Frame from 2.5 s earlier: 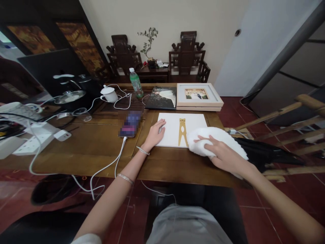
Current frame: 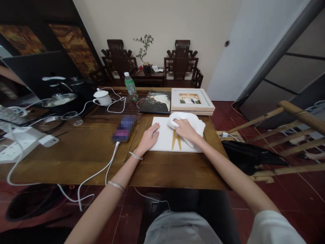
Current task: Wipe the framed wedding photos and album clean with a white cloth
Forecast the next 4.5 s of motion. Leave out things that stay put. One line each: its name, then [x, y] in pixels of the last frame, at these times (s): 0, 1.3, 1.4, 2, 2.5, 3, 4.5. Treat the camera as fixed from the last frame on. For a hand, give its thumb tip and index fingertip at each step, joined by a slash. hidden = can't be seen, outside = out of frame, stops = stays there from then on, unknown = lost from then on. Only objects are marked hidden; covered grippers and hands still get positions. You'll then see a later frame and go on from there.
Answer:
white fluffy cloth: [187, 125] [182, 148] [182, 147] [170, 133] [181, 130] [167, 117] [198, 123]
left hand: [159, 132]/[162, 126] [159, 132]/[162, 125] [159, 132]/[162, 125] [149, 123]/[157, 118] [160, 130]/[162, 125] [160, 132]/[163, 126] [161, 133]/[162, 126]
right hand: [179, 128]/[173, 126] [176, 163]/[166, 160] [176, 160]/[167, 157] [163, 143]/[156, 141] [173, 133]/[168, 132] [156, 117]/[155, 116] [194, 127]/[189, 128]

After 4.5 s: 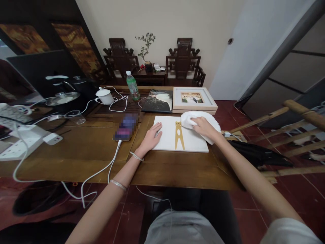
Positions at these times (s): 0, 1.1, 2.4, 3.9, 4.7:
white fluffy cloth: [200, 122] [187, 126] [186, 144] [174, 119] [206, 137]
right hand: [197, 126]/[192, 127] [180, 133]/[172, 132] [182, 157]/[171, 156] [163, 121]/[161, 120] [207, 149]/[195, 147]

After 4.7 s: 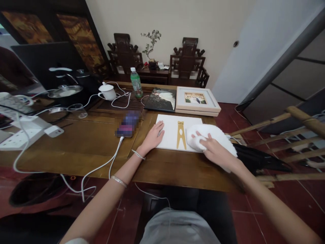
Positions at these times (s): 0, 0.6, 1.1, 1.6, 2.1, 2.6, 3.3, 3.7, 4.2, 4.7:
white fluffy cloth: [208, 138] [202, 122] [209, 143] [204, 124] [204, 127] [209, 140] [189, 140] [189, 132] [186, 136] [188, 129]
right hand: [209, 150]/[197, 148] [198, 126]/[194, 128] [210, 154]/[199, 156] [200, 129]/[197, 130] [201, 133]/[197, 134] [208, 145]/[204, 147] [187, 155]/[174, 152] [184, 141]/[173, 136] [176, 147]/[168, 143] [182, 139]/[171, 134]

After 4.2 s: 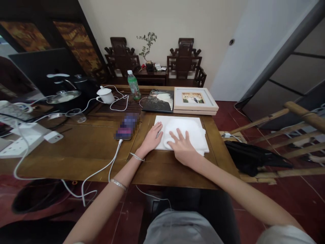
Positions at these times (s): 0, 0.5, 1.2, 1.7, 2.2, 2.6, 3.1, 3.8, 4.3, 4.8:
white fluffy cloth: [185, 136] [186, 129] [183, 143] [174, 118] [198, 119] [209, 145] [201, 120] [208, 143] [195, 124] [194, 148]
right hand: [175, 148]/[167, 144] [181, 139]/[170, 134] [181, 156]/[172, 157] [165, 120]/[161, 120] [192, 118]/[187, 119] [212, 160]/[199, 158] [199, 124]/[193, 126] [213, 155]/[203, 158] [189, 128]/[183, 126] [192, 163]/[180, 162]

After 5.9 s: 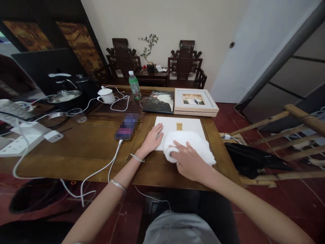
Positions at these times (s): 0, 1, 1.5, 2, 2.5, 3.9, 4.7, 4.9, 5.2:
white fluffy cloth: [187, 146] [175, 144] [183, 122] [184, 119] [208, 140] [207, 145] [205, 132] [209, 145] [206, 141]
left hand: [164, 133]/[166, 126] [158, 126]/[163, 123] [164, 134]/[164, 127] stops
right hand: [181, 161]/[171, 157] [175, 159]/[167, 162] [174, 125]/[169, 124] [176, 118]/[172, 119] [211, 150]/[203, 152] [209, 157]/[201, 159] [201, 137]/[199, 138] [209, 156]/[204, 159] [208, 149]/[206, 150]

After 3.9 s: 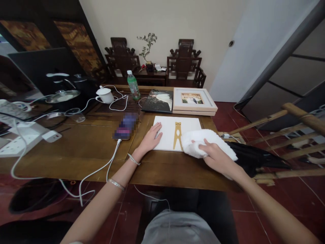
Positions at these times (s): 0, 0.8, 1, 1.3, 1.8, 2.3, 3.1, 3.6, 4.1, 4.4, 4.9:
white fluffy cloth: [206, 144] [203, 131] [207, 144] [205, 140] [186, 123] [186, 148] [183, 134] [184, 141] [177, 123] [171, 141] [184, 123]
right hand: [208, 156]/[200, 158] [200, 136]/[197, 137] [208, 155]/[202, 157] [206, 148]/[204, 149] [179, 128]/[173, 127] [182, 164]/[172, 165] [176, 146]/[167, 142] [179, 152]/[170, 151] [169, 133]/[162, 129] [171, 154]/[162, 158] [176, 126]/[172, 127]

